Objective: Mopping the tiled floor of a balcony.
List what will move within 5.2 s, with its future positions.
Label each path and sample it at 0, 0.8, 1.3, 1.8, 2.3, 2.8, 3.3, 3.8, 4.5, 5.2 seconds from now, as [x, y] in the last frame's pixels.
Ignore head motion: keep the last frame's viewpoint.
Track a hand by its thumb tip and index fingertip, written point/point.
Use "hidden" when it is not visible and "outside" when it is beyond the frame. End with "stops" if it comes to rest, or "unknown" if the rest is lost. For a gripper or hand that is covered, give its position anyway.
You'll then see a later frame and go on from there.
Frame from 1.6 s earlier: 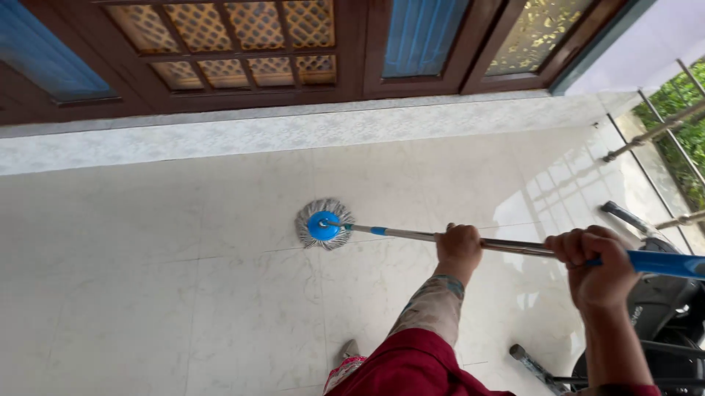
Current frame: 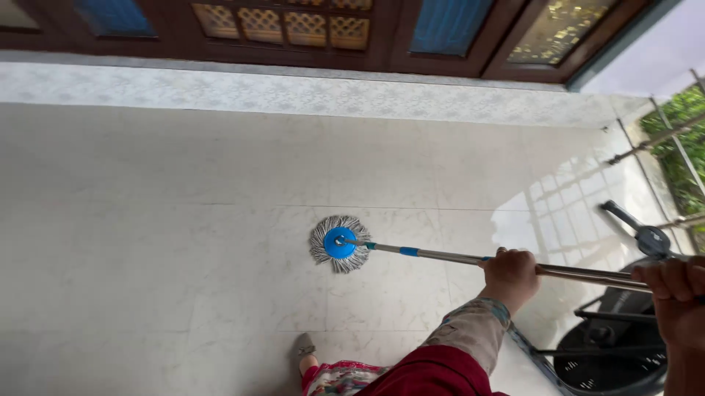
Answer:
spin mop with blue and steel handle: [463, 259] [307, 253] [194, 295] outside [45, 333] [203, 231] [30, 239] outside [39, 240] outside
left hand: [535, 270]/[526, 270] [373, 227]/[370, 240] [263, 243]/[266, 261] [46, 369]/[27, 366] [133, 273]/[140, 264] [264, 194]/[270, 192] [120, 215]/[112, 208] [17, 272]/outside [109, 179]/[105, 179] outside
right hand: [700, 273]/[697, 297] [437, 172]/[452, 191] [279, 214]/[290, 225] outside [49, 277]/[64, 298] [256, 148]/[270, 167] [53, 202]/[66, 219] outside [30, 121]/[47, 131] outside

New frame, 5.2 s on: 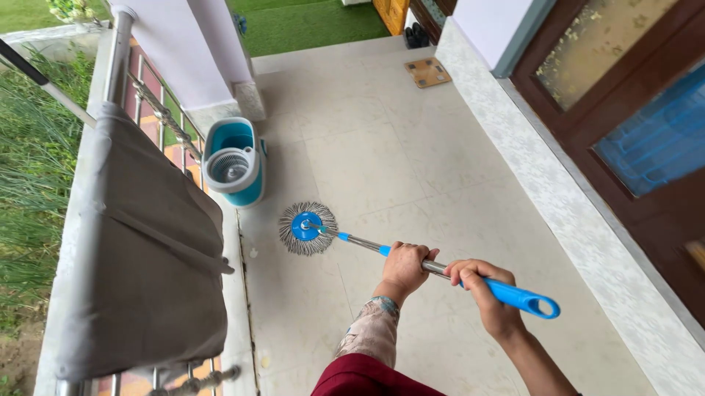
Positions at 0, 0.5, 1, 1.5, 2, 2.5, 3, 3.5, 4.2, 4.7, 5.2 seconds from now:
spin mop with blue and steel handle: [381, 249] [339, 168] [331, 98] [301, 55] [308, 53] [421, 151] [403, 120] [330, 43] [465, 145] [473, 133] [397, 48]
left hand: [436, 252]/[423, 267] [386, 188]/[380, 194] [360, 127]/[357, 130] [323, 91]/[323, 88] [328, 84]/[330, 80] [466, 168]/[460, 171] [438, 149]/[435, 152] [348, 81]/[349, 70] [495, 162]/[500, 162] [507, 161]/[508, 160] [411, 82]/[412, 69]
right hand: [467, 271]/[460, 285] [394, 178]/[389, 186] [358, 101]/[361, 104] [315, 53]/[318, 56] [330, 49]/[329, 55] [555, 155]/[544, 173] [500, 114]/[488, 122] [341, 45]/[341, 48] [583, 155]/[569, 171] [585, 130]/[565, 142] [419, 55]/[417, 57]

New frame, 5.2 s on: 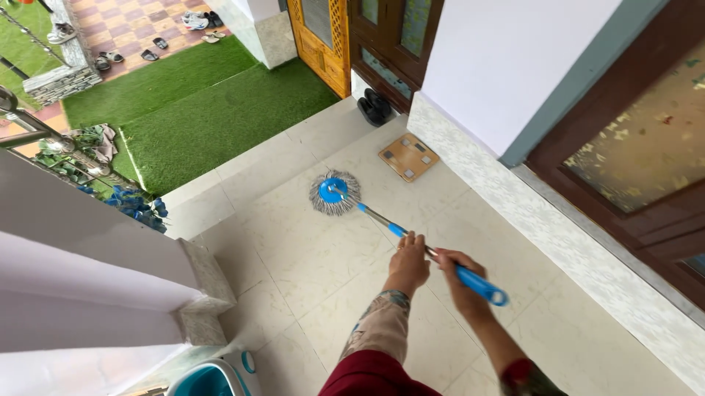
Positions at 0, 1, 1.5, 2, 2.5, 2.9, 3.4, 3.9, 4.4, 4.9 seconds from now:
spin mop with blue and steel handle: [393, 228] [651, 328] [524, 219] [434, 152] [548, 213] [618, 243] [557, 241] [559, 277] outside outside
left hand: [429, 264]/[421, 240] outside [556, 236]/[562, 236] [459, 181]/[456, 167] [569, 234]/[572, 227] [662, 273]/[658, 267] [595, 271]/[593, 269] [568, 328]/[569, 325] outside outside

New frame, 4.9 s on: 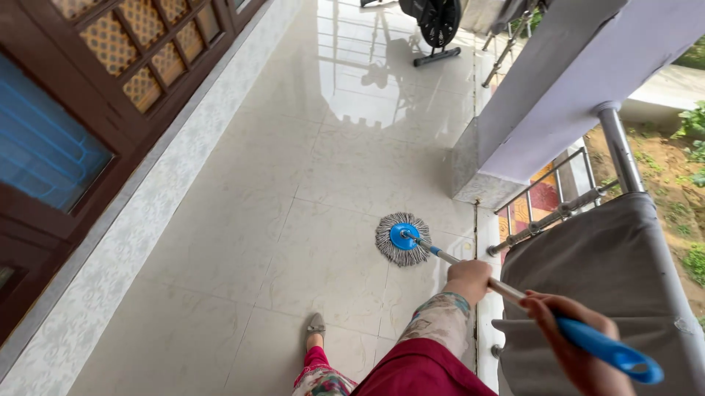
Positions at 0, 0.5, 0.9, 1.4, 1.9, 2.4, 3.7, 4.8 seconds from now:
spin mop with blue and steel handle: [449, 259] [447, 167] [465, 151] [475, 110] [468, 68] [459, 104] [413, 33] outside
left hand: [488, 286]/[485, 280] [422, 233]/[420, 220] [445, 191]/[441, 188] [455, 134]/[453, 132] [404, 127]/[401, 129] [454, 121]/[451, 125] [402, 56]/[400, 61] [345, 62]/[343, 68]
right hand: [539, 307]/[535, 300] [471, 182]/[470, 186] [502, 167]/[497, 174] [503, 124]/[499, 127] [487, 79]/[485, 82] [489, 127]/[485, 129] [431, 53]/[431, 55] [394, 1]/[395, 1]

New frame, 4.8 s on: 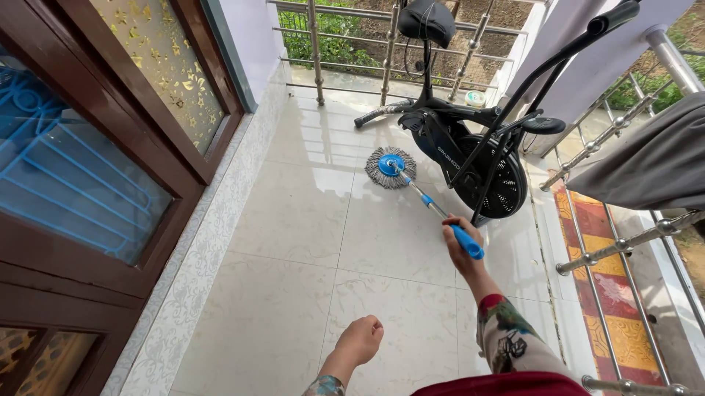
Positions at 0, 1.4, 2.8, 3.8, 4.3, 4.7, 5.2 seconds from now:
spin mop with blue and steel handle: [426, 200] [380, 88] [318, 59] [298, 55] [356, 144] [407, 176] [400, 134]
left hand: [382, 327]/[379, 329] [329, 168]/[328, 175] [294, 147]/[293, 150] [301, 138]/[301, 141] [376, 162]/[376, 170] [414, 195]/[413, 196] [378, 174]/[377, 182]
right hand: [448, 227]/[448, 222] [392, 103]/[393, 103] [332, 77]/[332, 76] [314, 74]/[314, 73] [378, 177]/[377, 175] unknown

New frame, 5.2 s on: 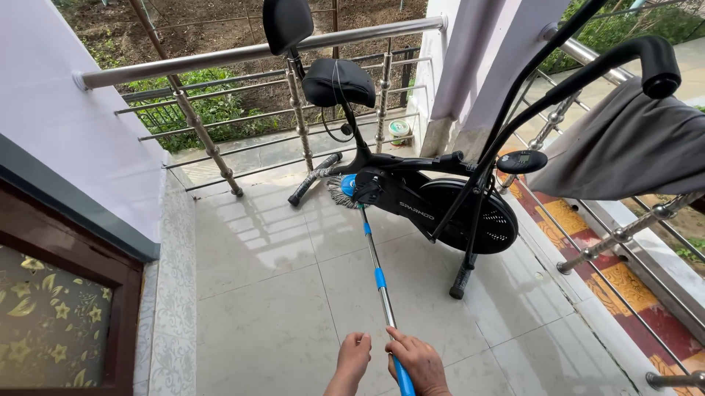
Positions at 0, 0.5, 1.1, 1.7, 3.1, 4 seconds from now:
spin mop with blue and steel handle: [380, 278] outside outside outside outside [366, 355]
left hand: [369, 334]/[368, 338] outside outside outside outside [418, 341]/[406, 322]
right hand: [397, 358]/[395, 354] outside outside outside outside [423, 392]/[419, 382]

